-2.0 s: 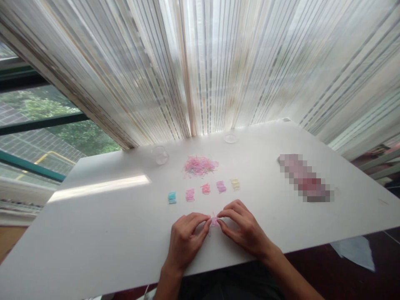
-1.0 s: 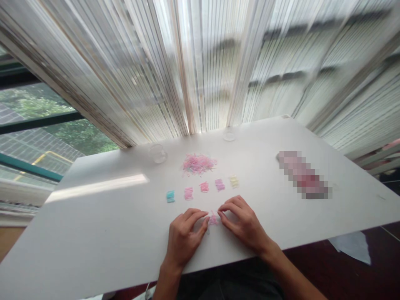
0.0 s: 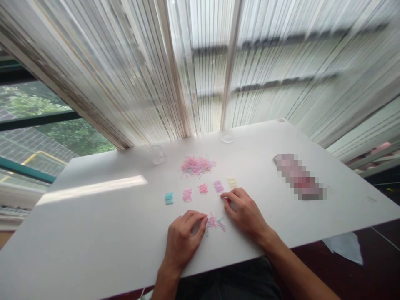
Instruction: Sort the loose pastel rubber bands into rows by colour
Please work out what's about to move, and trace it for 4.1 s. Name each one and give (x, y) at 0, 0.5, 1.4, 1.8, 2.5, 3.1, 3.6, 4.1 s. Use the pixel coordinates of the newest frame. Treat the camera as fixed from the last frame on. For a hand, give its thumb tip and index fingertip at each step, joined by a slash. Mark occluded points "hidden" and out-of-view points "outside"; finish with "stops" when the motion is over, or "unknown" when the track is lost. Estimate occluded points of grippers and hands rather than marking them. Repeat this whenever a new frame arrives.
coral pink rubber band: hidden hidden hidden (213, 213) (207, 212) (205, 191) (204, 195) (204, 195)
right hand: (227, 200)/(220, 198) (227, 199)/(219, 196) (217, 214)/(208, 214) (220, 211)/(216, 216) (214, 212)/(209, 216) (209, 191)/(205, 192) (223, 208)/(217, 209) (217, 221)/(211, 218)

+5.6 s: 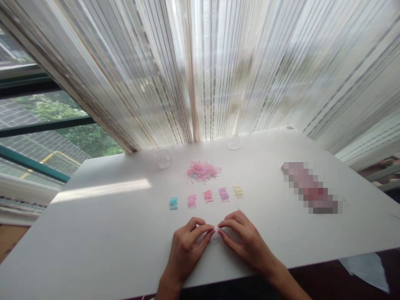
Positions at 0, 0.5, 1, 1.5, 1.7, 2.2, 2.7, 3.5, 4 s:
purple rubber band: (216, 228) (216, 229) (216, 229) (217, 229) (217, 228) (225, 216) (227, 201) stops
left hand: (211, 232)/(215, 230) (210, 231)/(213, 229) (210, 232)/(213, 229) (209, 231)/(212, 228) (210, 230)/(212, 228) (208, 229)/(211, 225) (208, 229)/(211, 226) (203, 231)/(208, 229) (207, 233)/(210, 236)
right hand: (222, 231)/(218, 229) (223, 230)/(219, 230) (223, 228)/(220, 230) (223, 227)/(220, 229) (223, 227)/(220, 229) (231, 214)/(227, 214) (231, 199)/(227, 199) (231, 234)/(226, 235) (219, 233)/(215, 234)

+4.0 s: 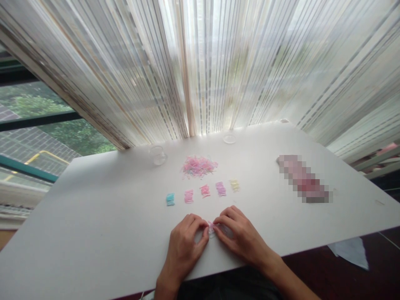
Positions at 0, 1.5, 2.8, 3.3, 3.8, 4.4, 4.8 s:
purple rubber band: (211, 224) (212, 224) (224, 196) stops
right hand: (216, 226)/(213, 227) (218, 226)/(215, 227) (229, 198)/(224, 196) (213, 225)/(209, 227) (211, 225)/(210, 228) (216, 223)/(212, 226) (216, 221)/(214, 225)

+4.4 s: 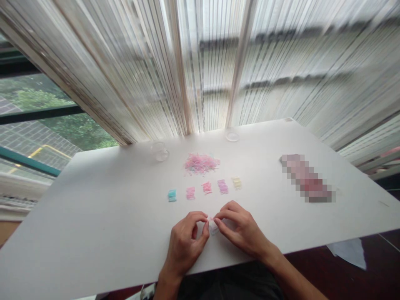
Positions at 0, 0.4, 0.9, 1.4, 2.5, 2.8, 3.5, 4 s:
pink rubber band: (209, 218) (208, 217) (191, 198) stops
left hand: (206, 224)/(207, 223) (205, 222)/(207, 221) (189, 199)/(189, 198) (189, 197)/(188, 198) (200, 221)/(205, 215) (202, 224)/(208, 222) (202, 220)/(205, 219) (203, 219)/(206, 218)
right hand: (217, 220)/(214, 223) (218, 218)/(216, 222) (219, 215)/(217, 221) (218, 216)/(216, 221) (227, 213)/(219, 211) (218, 224)/(215, 227) (212, 227)/(211, 224) (215, 219)/(212, 220)

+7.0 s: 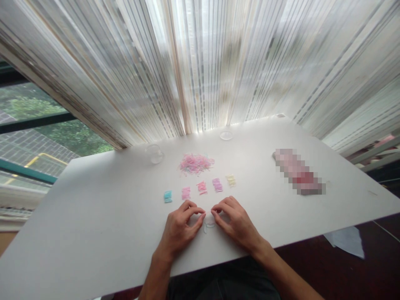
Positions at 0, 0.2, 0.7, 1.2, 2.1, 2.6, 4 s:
light pink rubber band: (208, 212) (206, 211) (196, 200) (194, 199) (188, 197) stops
left hand: (203, 215)/(205, 214) (202, 214)/(204, 212) (193, 203)/(195, 198) (194, 202)/(194, 198) (185, 200)/(186, 197) (182, 197)/(181, 196) (201, 229)/(206, 220)

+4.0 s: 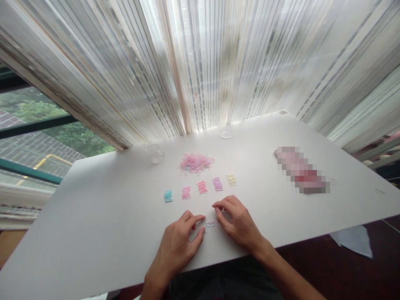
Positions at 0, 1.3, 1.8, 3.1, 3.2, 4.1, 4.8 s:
turquoise rubber band: (205, 227) (206, 219) (207, 219) (167, 198) (166, 198) (168, 200) (168, 201)
left hand: (201, 228)/(206, 220) (203, 220)/(204, 219) (206, 221)/(206, 220) (165, 200)/(165, 199) (164, 200)/(164, 198) (165, 202)/(164, 199) (204, 224)/(208, 223)
right hand: (218, 208)/(212, 209) (210, 224)/(208, 223) (211, 220)/(208, 222) stops

